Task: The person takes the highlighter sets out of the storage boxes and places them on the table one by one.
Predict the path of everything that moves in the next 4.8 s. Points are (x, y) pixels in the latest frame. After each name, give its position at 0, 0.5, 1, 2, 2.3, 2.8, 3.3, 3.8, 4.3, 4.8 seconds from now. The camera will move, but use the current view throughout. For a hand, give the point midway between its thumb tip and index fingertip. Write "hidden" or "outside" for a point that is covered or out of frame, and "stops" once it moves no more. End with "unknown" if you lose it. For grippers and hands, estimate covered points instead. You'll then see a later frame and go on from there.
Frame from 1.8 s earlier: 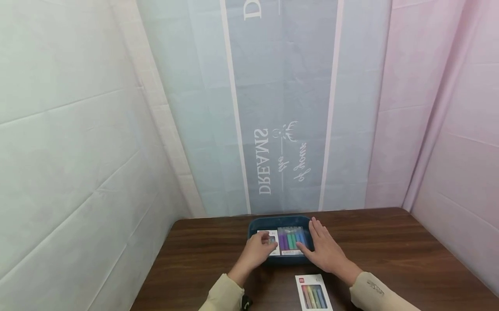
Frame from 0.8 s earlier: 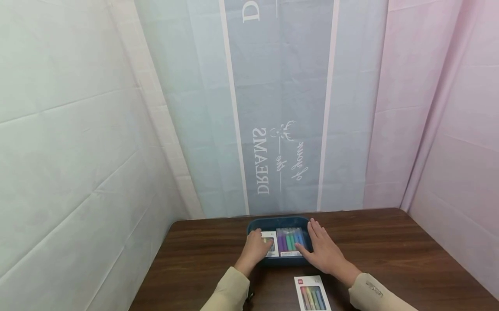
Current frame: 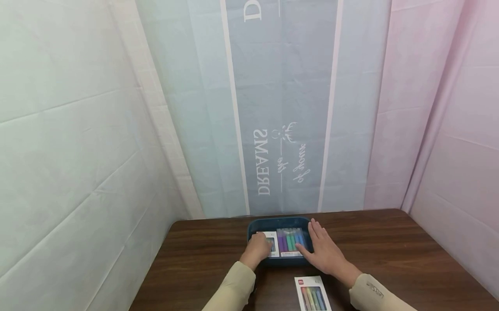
left hand: (272, 244) (270, 246) (268, 245) (267, 239) stops

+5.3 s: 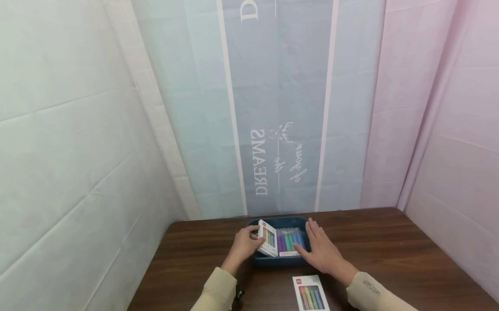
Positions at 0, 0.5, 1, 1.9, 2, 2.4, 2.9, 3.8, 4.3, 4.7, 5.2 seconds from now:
white box of pastel highlighters: (268, 238) (268, 237) (267, 237) (263, 237) (263, 237) (262, 238) (265, 245) (267, 257) (269, 264) (270, 269) (271, 274)
left hand: (266, 235) (264, 235) (262, 237) (256, 237) (255, 237) (254, 239) (256, 245) (259, 259) (260, 266) (260, 271) (261, 277)

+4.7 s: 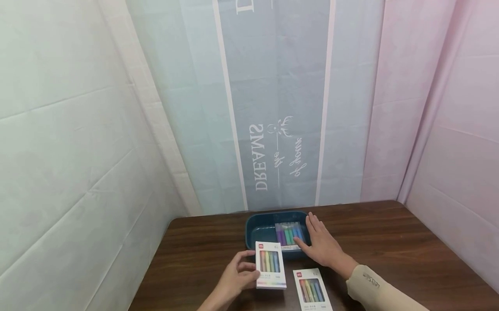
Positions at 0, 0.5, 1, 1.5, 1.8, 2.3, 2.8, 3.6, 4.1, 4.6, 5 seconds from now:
white box of pastel highlighters: (270, 263) (270, 269) (272, 274) (273, 279) (273, 280) (275, 286) (277, 289) stops
left hand: (260, 266) (261, 272) (262, 277) (263, 281) (263, 283) (265, 287) (267, 290) (268, 292) (267, 293) stops

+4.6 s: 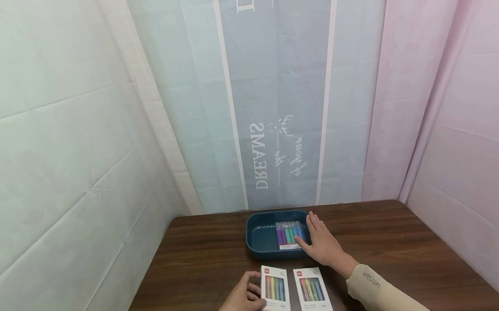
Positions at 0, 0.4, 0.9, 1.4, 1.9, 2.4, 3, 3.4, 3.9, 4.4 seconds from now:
left hand: (267, 293) (267, 295) (267, 297) (267, 298) (266, 294) (266, 284) (268, 272) (270, 262) (273, 249) (276, 243)

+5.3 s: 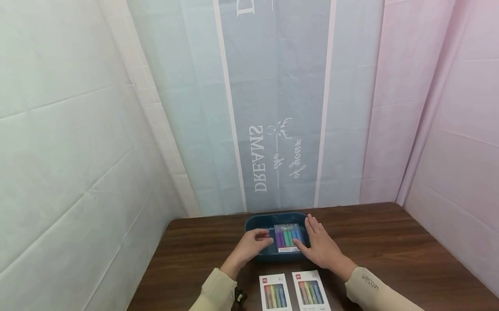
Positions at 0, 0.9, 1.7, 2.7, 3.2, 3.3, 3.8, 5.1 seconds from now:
left hand: (275, 239) (279, 237) (280, 239) (284, 242) (284, 244) (285, 245) (285, 244) (285, 240)

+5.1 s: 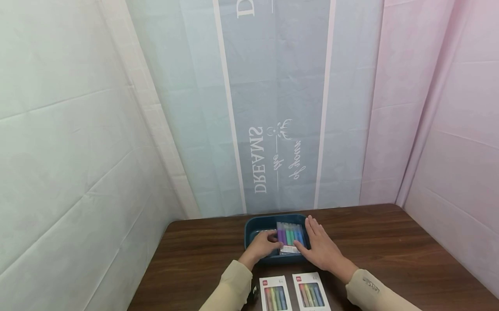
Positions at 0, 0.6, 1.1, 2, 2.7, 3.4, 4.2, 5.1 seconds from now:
clear pack of colorful highlighters: (291, 238) (292, 237) (292, 237) (292, 236) (291, 235) (291, 235) (287, 232) (282, 229)
left hand: (285, 241) (285, 238) (285, 237) (286, 236) (285, 236) (284, 235) (281, 232) (275, 230)

